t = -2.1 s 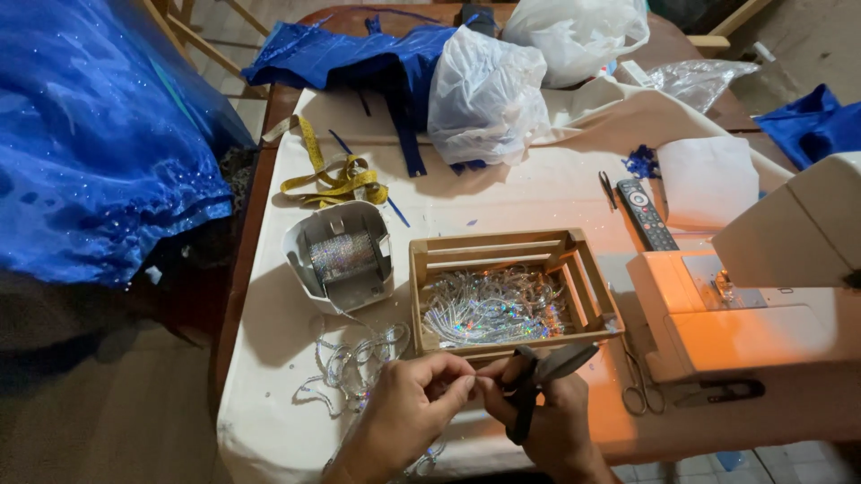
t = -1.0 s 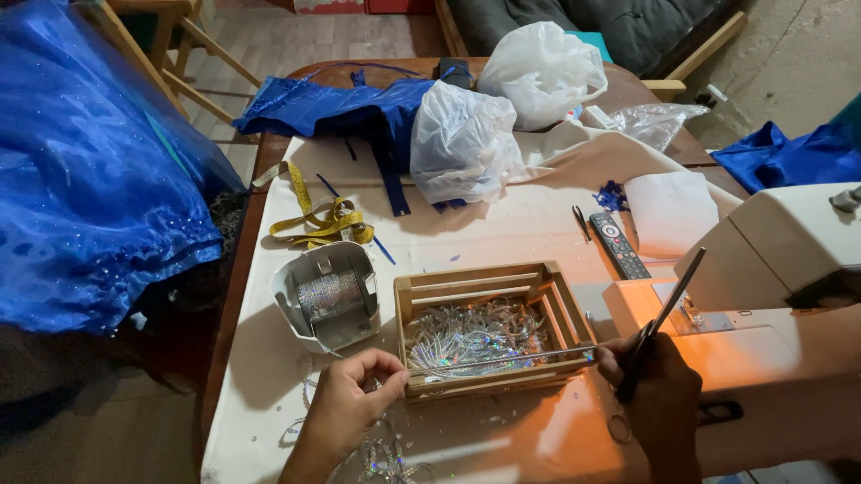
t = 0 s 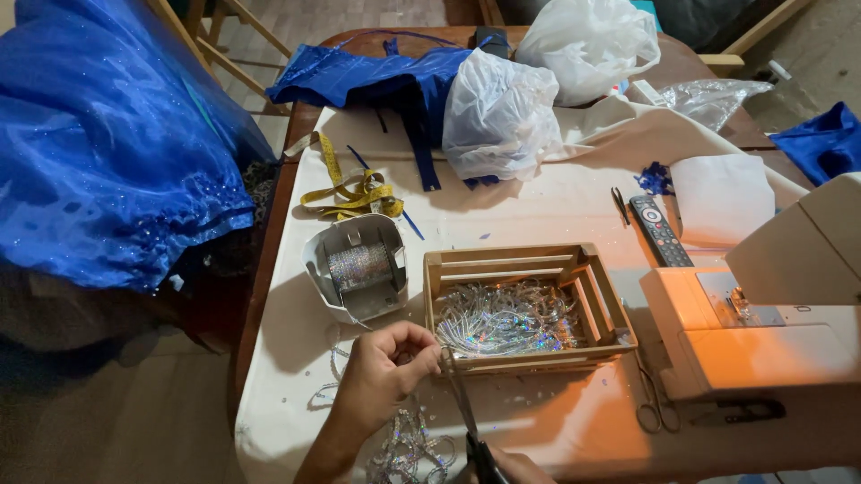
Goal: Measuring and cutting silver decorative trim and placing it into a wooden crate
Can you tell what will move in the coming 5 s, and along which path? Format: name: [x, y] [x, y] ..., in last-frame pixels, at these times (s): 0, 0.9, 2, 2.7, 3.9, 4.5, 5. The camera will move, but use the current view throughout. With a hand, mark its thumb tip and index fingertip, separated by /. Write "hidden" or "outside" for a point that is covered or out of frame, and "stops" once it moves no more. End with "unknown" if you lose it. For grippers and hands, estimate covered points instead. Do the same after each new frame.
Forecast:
large black-handled scissors: [471, 433] [552, 358] [705, 329] [483, 445] [542, 376] [714, 332] [705, 324]
silver sequin trim strand: [439, 352] [476, 384] [476, 349] [446, 353] [478, 377] [482, 355] [471, 349]
left hand: [441, 352]/[441, 353] [476, 387]/[475, 397] [434, 355]/[433, 355] [447, 356]/[446, 355] [475, 380]/[480, 382] [439, 367]/[443, 368] [431, 357]/[433, 361]
right hand: [479, 442]/[475, 475] [485, 391]/[502, 386] [640, 347]/[659, 349] outside [483, 384]/[502, 387] [635, 352]/[663, 347] [640, 346]/[660, 345]

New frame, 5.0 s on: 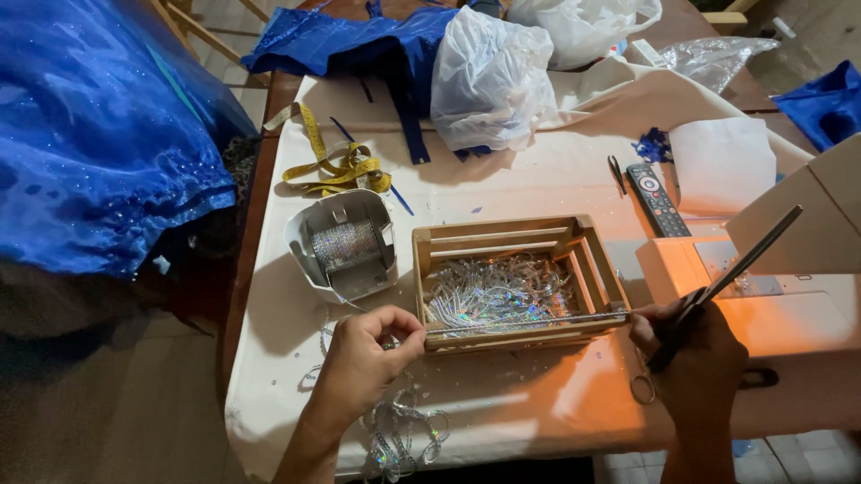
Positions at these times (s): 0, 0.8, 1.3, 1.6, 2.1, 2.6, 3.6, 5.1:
large black-handled scissors: [704, 296] [485, 426] [461, 386] [474, 371] [536, 351] [682, 307] [610, 386] [524, 337]
silver sequin trim strand: [464, 328] [434, 332] [436, 334] [435, 339] [470, 363] [465, 336] [432, 326] [465, 351]
left hand: [422, 338]/[424, 341] [433, 335]/[432, 336] [435, 341]/[438, 337] [441, 343]/[441, 337] [469, 366]/[470, 373] [436, 354]/[438, 354] [429, 331]/[428, 336] [459, 357]/[464, 360]
right hand: [637, 320]/[657, 319] [491, 469]/[495, 470] [457, 443]/[457, 419] [462, 428]/[461, 408] [476, 371]/[486, 368] [598, 325]/[621, 323] [581, 412]/[586, 390] [475, 359]/[490, 352]

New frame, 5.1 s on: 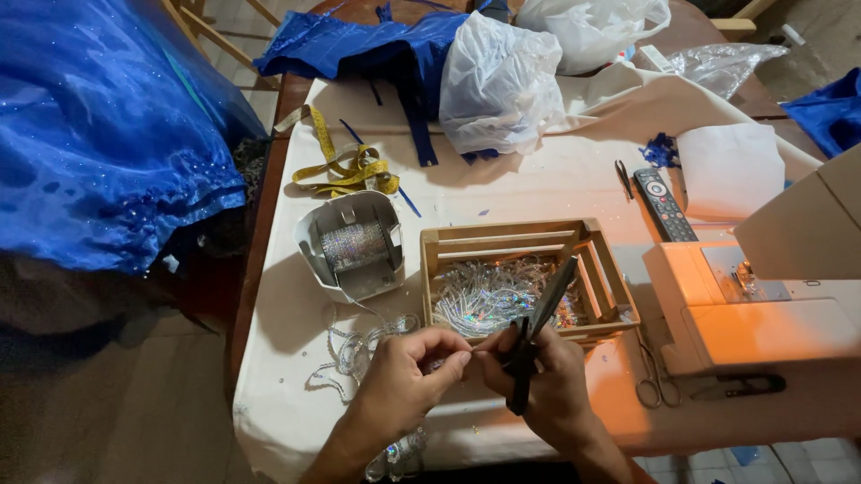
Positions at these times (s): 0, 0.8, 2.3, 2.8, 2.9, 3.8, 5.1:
large black-handled scissors: [530, 339] [716, 300] [528, 354] [534, 350] [576, 340] [652, 364] [475, 385]
silver sequin trim strand: [471, 351] [470, 330] [452, 351] [471, 352] [470, 353] [438, 335] [448, 339]
left hand: [466, 357]/[470, 361] [430, 339]/[431, 342] [452, 349]/[455, 349] [467, 362]/[465, 371] [459, 363]/[457, 372] [436, 338]/[435, 343] [446, 339]/[448, 337]
right hand: [481, 359]/[496, 353] [645, 319]/[667, 317] [471, 401]/[485, 378] [490, 362]/[506, 364] [519, 353]/[540, 356] [613, 409]/[613, 386] [462, 437]/[481, 413]

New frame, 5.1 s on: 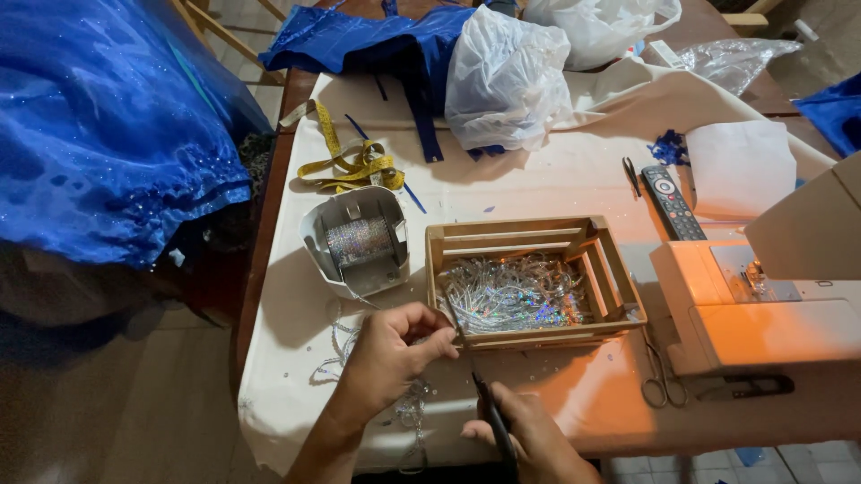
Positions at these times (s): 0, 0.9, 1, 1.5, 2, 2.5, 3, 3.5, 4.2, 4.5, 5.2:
large black-handled scissors: [479, 382] [592, 342] [658, 319] [723, 303] [698, 326] [489, 411] [514, 363] [541, 344] [723, 305] [726, 301] [487, 399]
silver sequin trim strand: [452, 335] [476, 348] [476, 340] [473, 321] [438, 326] [457, 323] [455, 332] [479, 346] [481, 321] [475, 322] [453, 327]
left hand: [450, 335]/[452, 333] [468, 358]/[470, 364] [454, 349]/[456, 356] [435, 330]/[437, 331] [437, 326]/[438, 330] [458, 324]/[458, 328] [458, 330]/[459, 329] [474, 352]/[477, 357] [435, 328]/[437, 333] [435, 330]/[437, 335] [453, 330]/[454, 334]
right hand: [465, 434]/[485, 409] [527, 349]/[552, 353] [577, 333]/[604, 330] [649, 315]/[674, 314] [620, 353]/[648, 345] [501, 473]/[486, 456] [480, 413]/[494, 399] [484, 358]/[490, 354] [650, 317]/[677, 318] [653, 317]/[675, 317] [498, 461]/[484, 451]

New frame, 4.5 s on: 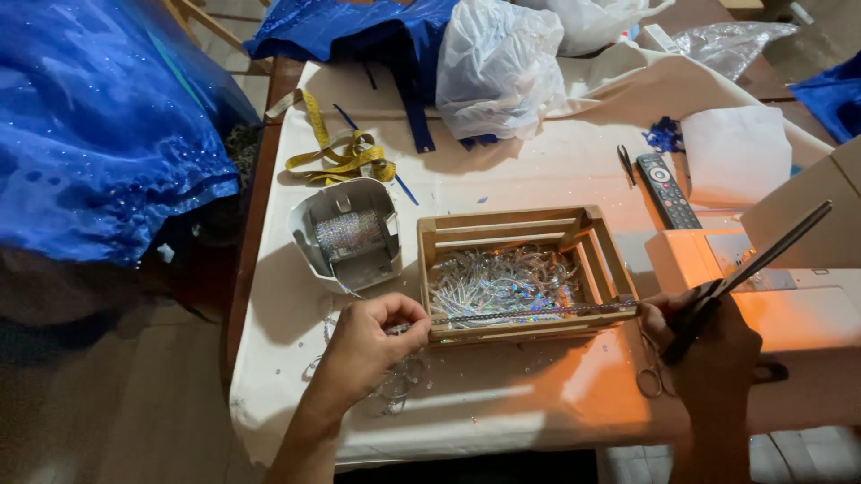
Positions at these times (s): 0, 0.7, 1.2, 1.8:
large black-handled scissors: [721, 290] [481, 394] [478, 363] [548, 332]
silver sequin trim strand: [468, 317] [445, 323] [443, 326] [473, 344]
left hand: [427, 326]/[429, 331] [445, 326]/[446, 330] [448, 325]/[446, 331] [464, 352]/[465, 360]
right hand: [647, 308]/[670, 308] [492, 458]/[479, 446] [469, 411]/[472, 407] [493, 351]/[505, 350]

